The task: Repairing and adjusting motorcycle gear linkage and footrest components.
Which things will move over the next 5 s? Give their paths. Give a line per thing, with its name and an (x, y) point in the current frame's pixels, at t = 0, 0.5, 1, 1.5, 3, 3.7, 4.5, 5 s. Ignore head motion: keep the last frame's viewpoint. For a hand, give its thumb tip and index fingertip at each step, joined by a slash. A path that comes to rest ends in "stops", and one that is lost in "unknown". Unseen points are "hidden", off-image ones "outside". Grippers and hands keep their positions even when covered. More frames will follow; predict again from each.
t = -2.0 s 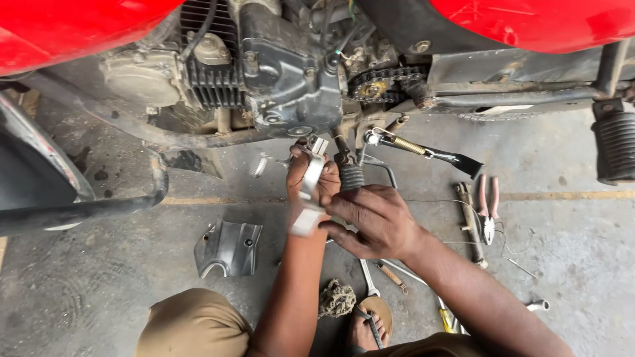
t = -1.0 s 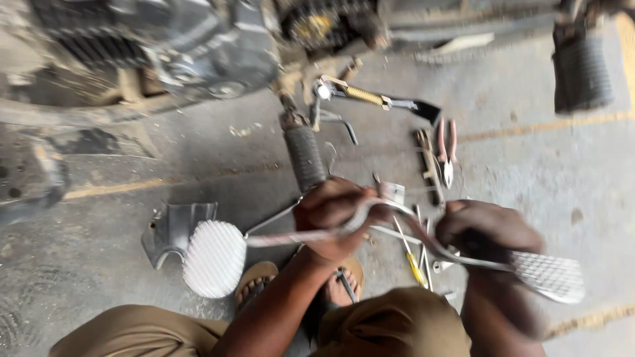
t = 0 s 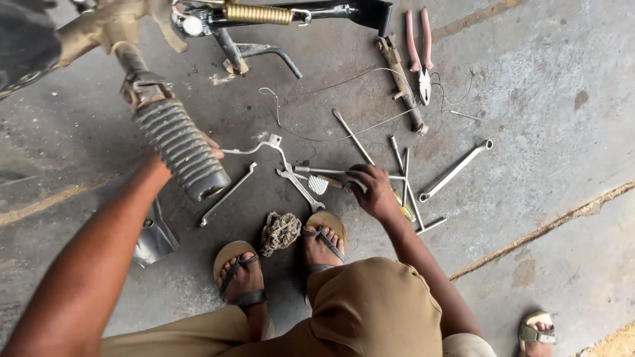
silver gear shift lever: (272, 144) (261, 164) (292, 161) (302, 141) (302, 133) (300, 140) (295, 123) (296, 135)
rusty metal rod with forked end: (402, 85) (403, 72) (421, 132) (472, 225) (337, 144) (344, 142) (345, 133) (337, 146)
left hand: (221, 151)/(217, 151) (201, 176)/(192, 174) (235, 174)/(230, 163) (261, 145)/(254, 143) (215, 187)/(205, 173) (214, 199)/(205, 185) (214, 197)/(206, 182) (217, 195)/(210, 181)
right hand: (351, 182)/(349, 171) (417, 112)/(426, 99) (433, 160)/(427, 167) (428, 251)/(431, 250) (362, 166)/(367, 162) (369, 163)/(372, 155) (366, 165)/(371, 157) (358, 175)/(358, 161)

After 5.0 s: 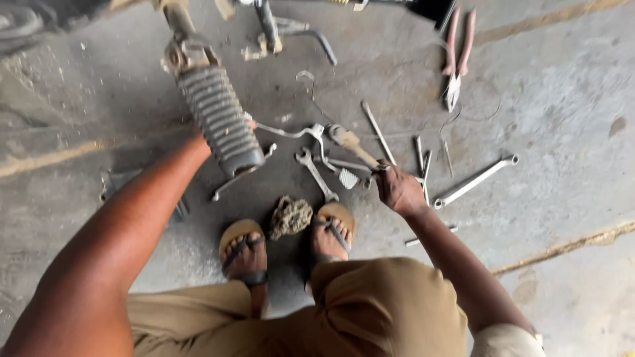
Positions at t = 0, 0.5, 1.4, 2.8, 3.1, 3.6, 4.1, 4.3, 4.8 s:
silver gear shift lever: (315, 132) (309, 139) (305, 159) (296, 134) (280, 130) (273, 132) (282, 108) (281, 104) (291, 98)
rusty metal rod with forked end: (357, 150) (347, 150) (390, 172) (372, 174) (350, 174) (325, 167) (320, 164) (319, 156) (321, 166)
left hand: (227, 186)/(222, 170) (227, 184)/(222, 167) (228, 144)/(225, 125) (199, 121)/(203, 119) (222, 136)/(216, 133) (258, 112)/(260, 129) (238, 95)/(235, 103) (238, 104)/(237, 111) (238, 99)/(243, 114)
right hand: (373, 180)/(374, 166) (365, 177)/(368, 170) (393, 199)/(394, 207) (373, 206)/(369, 215) (355, 204)/(354, 214) (331, 206)/(339, 205) (332, 193)/(337, 179) (332, 188)/(336, 175) (327, 182)/(334, 164)

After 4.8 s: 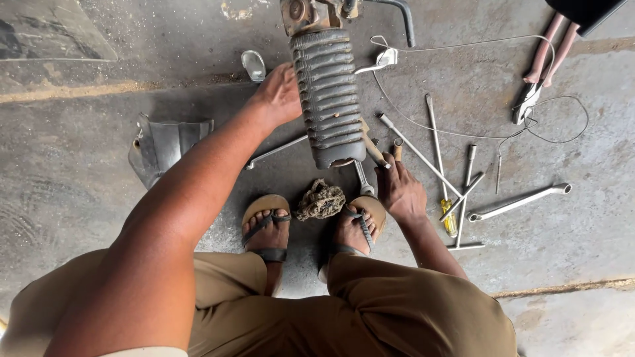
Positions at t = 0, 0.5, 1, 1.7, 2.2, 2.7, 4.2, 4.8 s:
silver gear shift lever: (369, 67) (359, 72) (343, 91) (337, 94) (343, 89) (341, 85) (351, 209) (359, 219)
rusty metal rod with forked end: (374, 149) (370, 135) (377, 117) (372, 136) (377, 133) (374, 128) (465, 191) (448, 188)
left hand: (310, 55)/(313, 73) (319, 52)/(319, 67) (315, 52)/(312, 70) (308, 89)/(307, 101) (311, 70)/(310, 84) (295, 73)/(295, 87) (306, 196)/(330, 197) (315, 206)/(339, 207)
right hand: (377, 168)/(388, 150) (400, 154)/(397, 129) (414, 142)/(413, 118) (403, 148)/(401, 128) (407, 150)/(406, 128) (402, 149)/(406, 127) (446, 221)/(444, 223) (434, 218)/(434, 222)

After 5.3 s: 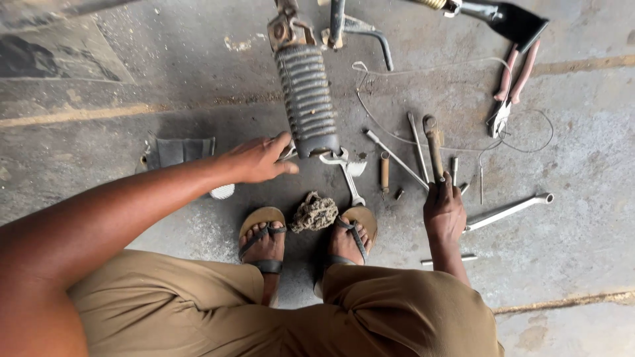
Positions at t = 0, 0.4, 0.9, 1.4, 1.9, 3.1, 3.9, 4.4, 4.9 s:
silver gear shift lever: (335, 158) (295, 142) (249, 65) (253, 54) (275, 99) (277, 120) (282, 92) (284, 84) (303, 131)
rusty metal rod with forked end: (436, 155) (437, 150) (374, 154) (367, 153) (382, 137) (353, 171) (377, 148) (301, 100) (368, 174)
left hand: (295, 171)/(290, 148) (269, 113)/(266, 112) (264, 100)/(270, 93) (307, 159)/(300, 165) (276, 107)/(281, 106) (280, 70)/(268, 93) (266, 131)/(272, 125) (240, 103)/(230, 94) (253, 136)/(269, 112)
right hand: (432, 185)/(446, 173) (432, 181)/(445, 169) (377, 185)/(376, 190) (367, 187)/(364, 195) (388, 177)/(387, 190) (359, 193)/(364, 198) (384, 185)/(385, 196) (352, 155)/(350, 153) (363, 184)/(365, 174)

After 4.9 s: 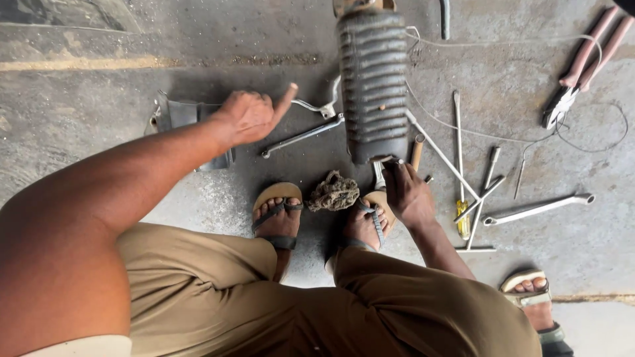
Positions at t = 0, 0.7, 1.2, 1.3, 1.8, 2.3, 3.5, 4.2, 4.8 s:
silver gear shift lever: (326, 109) (359, 109) (375, 92) (371, 99) (360, 94) (362, 106) (372, 99) (360, 96) (363, 88)
rusty metal rod with forked end: (393, 163) (369, 141) (381, 137) (382, 137) (382, 130) (386, 135) (394, 139) (391, 147) (402, 135)
left hand: (272, 111)/(291, 85) (315, 96)/(346, 88) (333, 88)/(349, 78) (332, 83)/(342, 79) (322, 84)/(338, 81) (337, 90)/(311, 93) (348, 90)/(313, 94) (339, 79)/(314, 80) (334, 97)/(322, 90)
right hand: (387, 173)/(390, 163) (381, 177)/(391, 162) (394, 168)/(404, 154) (394, 171)/(405, 156) (404, 177)/(410, 160) (397, 181)/(398, 163) (404, 175)/(414, 159) (413, 168)/(417, 166) (406, 174)/(415, 163)

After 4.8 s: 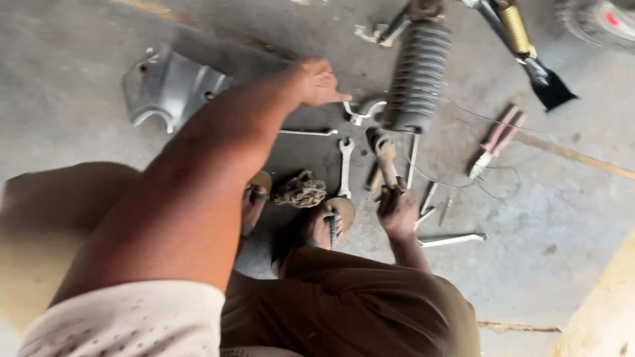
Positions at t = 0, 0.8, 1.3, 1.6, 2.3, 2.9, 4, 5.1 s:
silver gear shift lever: (357, 116) (348, 144) (355, 132) (357, 144) (369, 199) (349, 122) (342, 129) outside
rusty metal rod with forked end: (386, 161) (374, 169) (370, 170) (402, 182) (418, 199) (376, 168) (404, 171) (414, 249)
left hand: (332, 115)/(320, 107) (331, 120)/(330, 118) (335, 118)/(325, 110) (313, 119)/(349, 123) (317, 189)/(343, 180) (306, 117)/(332, 109) (295, 130)/(316, 112) (413, 240)/(399, 228)
right hand: (383, 194)/(391, 187) (390, 198)/(391, 192) (378, 200)/(385, 192) (385, 215)/(386, 216) (403, 227)/(394, 236) (376, 198)/(377, 200) (401, 196)/(411, 191) outside

